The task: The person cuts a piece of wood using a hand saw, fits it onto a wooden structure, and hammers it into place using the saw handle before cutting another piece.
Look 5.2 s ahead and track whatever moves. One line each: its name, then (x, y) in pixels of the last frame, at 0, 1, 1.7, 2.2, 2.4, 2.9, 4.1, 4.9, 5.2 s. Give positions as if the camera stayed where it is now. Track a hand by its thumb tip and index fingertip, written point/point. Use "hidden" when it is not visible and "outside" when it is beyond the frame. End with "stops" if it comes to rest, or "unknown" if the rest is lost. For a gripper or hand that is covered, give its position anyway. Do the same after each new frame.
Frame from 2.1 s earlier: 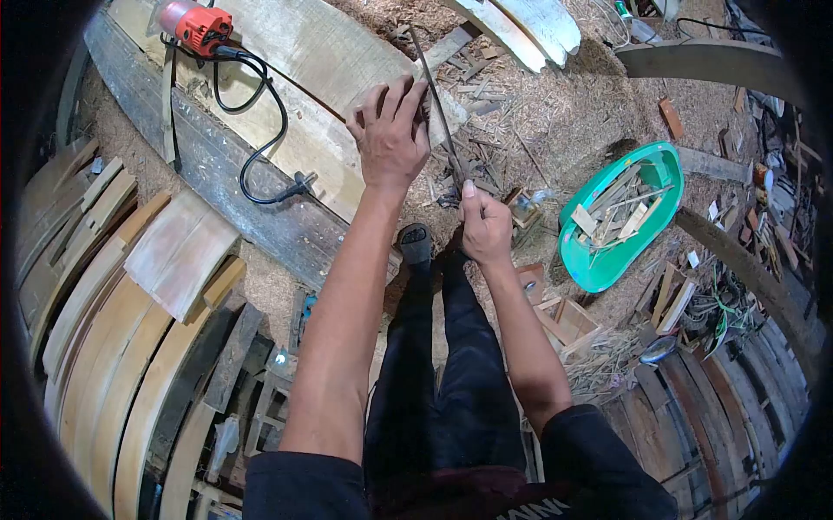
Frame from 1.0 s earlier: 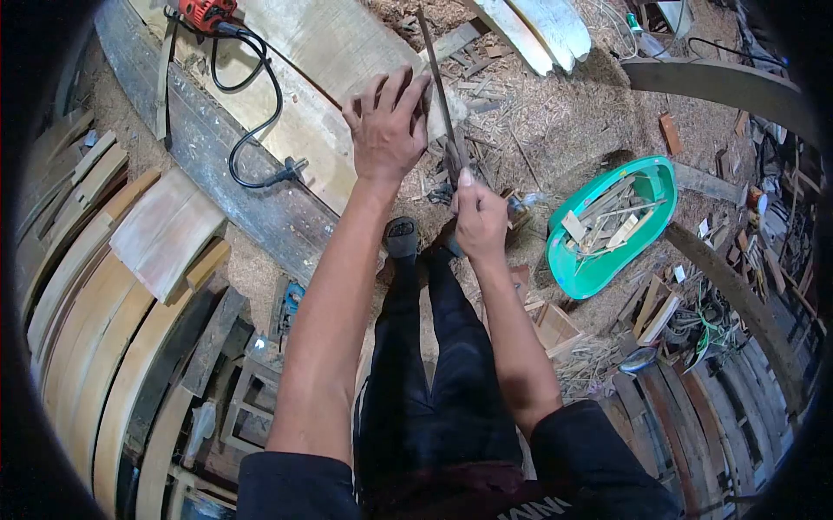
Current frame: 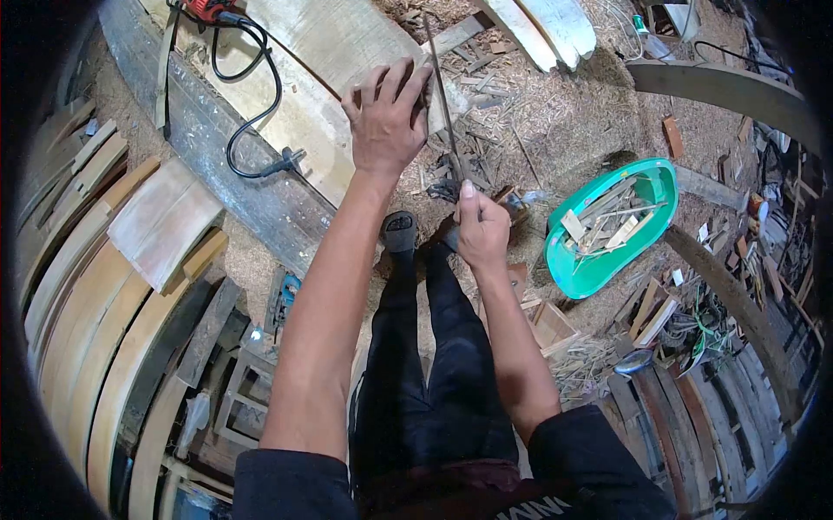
hand saw with narrow metal blade: (448, 120) (449, 108) (444, 119) (446, 118) (442, 112) (445, 93) (444, 84) (447, 78) (447, 89)
left hand: (419, 106)/(426, 67) (420, 106)/(424, 68) (416, 97)/(416, 67) (414, 97)/(415, 68) (414, 98)/(417, 69) (415, 56)/(398, 24) (417, 53)/(391, 19) unknown
right hand: (463, 186)/(457, 212) (465, 174)/(462, 205) (460, 185)/(457, 216) (460, 187)/(458, 213) (458, 177)/(457, 204) (459, 160)/(454, 194) (455, 148)/(449, 181) (457, 134)/(452, 177) (449, 164)/(448, 198)

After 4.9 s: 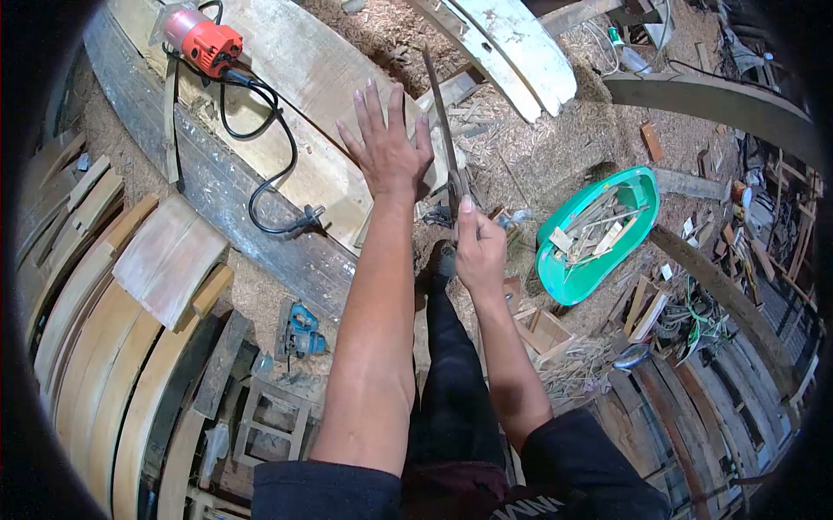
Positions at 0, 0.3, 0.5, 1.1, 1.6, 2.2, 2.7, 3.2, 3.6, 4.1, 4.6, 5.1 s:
hand saw with narrow metal blade: (450, 147) (450, 155) (466, 169) (450, 164) (448, 158) (450, 166) (447, 151) (451, 162) (448, 144) (455, 176) (448, 142) (453, 183)
right hand: (463, 198)/(458, 231) (457, 224)/(455, 248) (477, 233)/(470, 257) (461, 228)/(456, 254) (458, 217)/(457, 240) (458, 216)/(459, 242) (459, 211)/(453, 234) (462, 219)/(458, 245) (459, 203)/(456, 228) (463, 234)/(458, 263) (461, 207)/(460, 235) (464, 241)/(462, 270)

